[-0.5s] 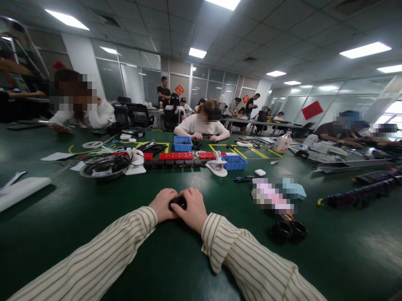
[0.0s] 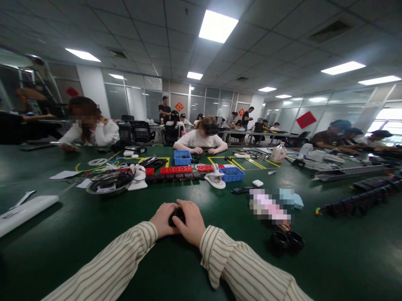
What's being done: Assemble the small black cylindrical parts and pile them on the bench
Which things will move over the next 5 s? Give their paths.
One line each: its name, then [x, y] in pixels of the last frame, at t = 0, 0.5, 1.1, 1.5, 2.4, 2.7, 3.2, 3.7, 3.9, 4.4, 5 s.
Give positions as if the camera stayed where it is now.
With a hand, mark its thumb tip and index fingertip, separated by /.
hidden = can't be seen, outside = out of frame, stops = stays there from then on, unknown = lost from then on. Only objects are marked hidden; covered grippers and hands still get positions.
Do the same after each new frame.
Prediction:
black cylindrical base ring: [177, 221] [177, 222] [176, 220] [172, 224] [168, 203] [170, 202] [166, 207] [169, 203] [167, 204] [169, 203] [167, 207]
black cylindrical top ring: [178, 214] [178, 216] [176, 213] [173, 216] [169, 198] [171, 197] [168, 202] [171, 198] [169, 199] [171, 198] [168, 202]
left hand: [178, 229]/[181, 210] [176, 227]/[177, 216] [175, 224]/[174, 212] [174, 224]/[171, 215] [168, 207]/[171, 199] [167, 207]/[169, 199] [167, 210]/[171, 202] [168, 209]/[169, 201] [166, 209]/[170, 202] [169, 209]/[170, 197] [168, 211]/[170, 204]
right hand: [176, 218]/[176, 203] [173, 219]/[175, 213] [170, 215]/[177, 207] [172, 218]/[172, 211] [168, 198]/[167, 192] [165, 198]/[172, 193] [167, 199]/[166, 199] [167, 197]/[173, 195] [167, 198]/[167, 199] [166, 196]/[172, 192] [167, 199]/[165, 198]

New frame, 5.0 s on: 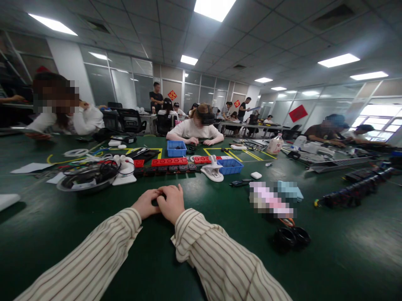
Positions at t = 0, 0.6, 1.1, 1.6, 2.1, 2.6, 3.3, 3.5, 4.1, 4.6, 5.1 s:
right hand: [159, 195]/[156, 194] [159, 195]/[163, 193] [158, 195]/[163, 185] [159, 198]/[158, 197] [156, 197]/[164, 191] [160, 201]/[155, 198] [158, 201]/[156, 201] [159, 199]/[156, 195] [159, 200]/[158, 199] [157, 197]/[164, 193] [158, 200]/[157, 198]

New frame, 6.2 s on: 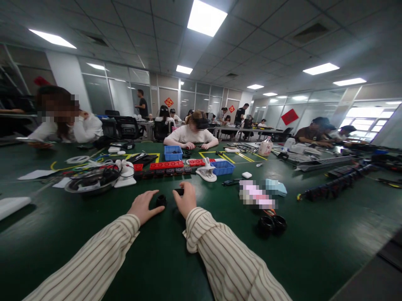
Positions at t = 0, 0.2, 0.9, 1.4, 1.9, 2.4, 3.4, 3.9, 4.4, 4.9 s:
black cylindrical base ring: [161, 201] [162, 202] [162, 202] [184, 232] [224, 289] [278, 242] [278, 249] stops
black cylindrical top ring: [180, 191] [180, 197] [177, 200] [181, 200] [181, 200] [181, 200] hidden hidden [303, 274] [302, 236]
left hand: [162, 205]/[158, 192] [158, 202]/[153, 191] [157, 202]/[154, 192] [146, 195]/[144, 189] [151, 196]/[147, 190] [150, 196]/[147, 191] [152, 199]/[148, 191] [156, 200]/[150, 193] stops
right hand: [177, 192]/[178, 186] [180, 198]/[177, 193] [169, 201]/[172, 195] [150, 205]/[152, 202] outside/[216, 280] [271, 240]/[279, 227] [170, 198]/[175, 194] [189, 257]/[182, 238] [284, 265]/[280, 248] [287, 227]/[306, 227]

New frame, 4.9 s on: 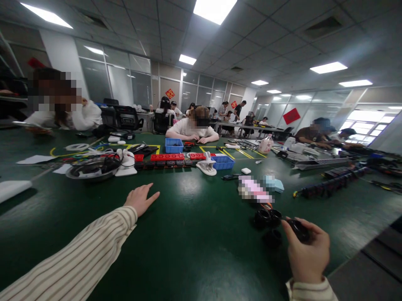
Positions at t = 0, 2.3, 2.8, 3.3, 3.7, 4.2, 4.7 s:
black cylindrical top ring: [298, 230] [277, 235] stops

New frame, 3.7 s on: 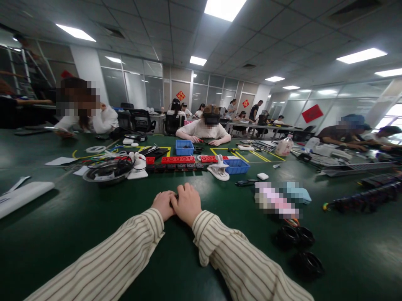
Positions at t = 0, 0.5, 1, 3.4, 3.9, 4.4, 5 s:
left hand: [176, 207]/[178, 199] [174, 210]/[178, 200] [174, 211]/[178, 200] [182, 217]/[180, 203] [182, 217]/[179, 202] [181, 216]/[179, 202] [172, 209]/[175, 199]
right hand: [173, 195]/[177, 194] [170, 200]/[174, 198] [174, 206]/[170, 202] unknown

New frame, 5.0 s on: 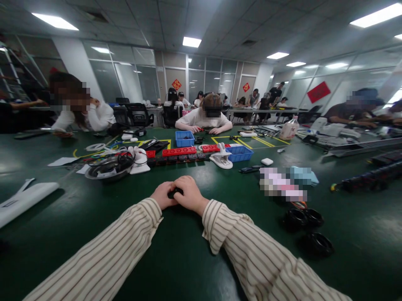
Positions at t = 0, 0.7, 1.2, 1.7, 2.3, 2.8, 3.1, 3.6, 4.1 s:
left hand: [178, 200]/[180, 190] [174, 199]/[178, 189] [178, 201]/[177, 188] [172, 204]/[173, 197] [173, 199]/[174, 190] unknown
right hand: [175, 193]/[173, 193] [174, 191]/[173, 187] [170, 190]/[177, 182] [173, 197]/[169, 197] [168, 190]/[173, 186] [168, 196]/[166, 189] [168, 191]/[176, 185] [168, 200]/[164, 200] [170, 193]/[172, 190]

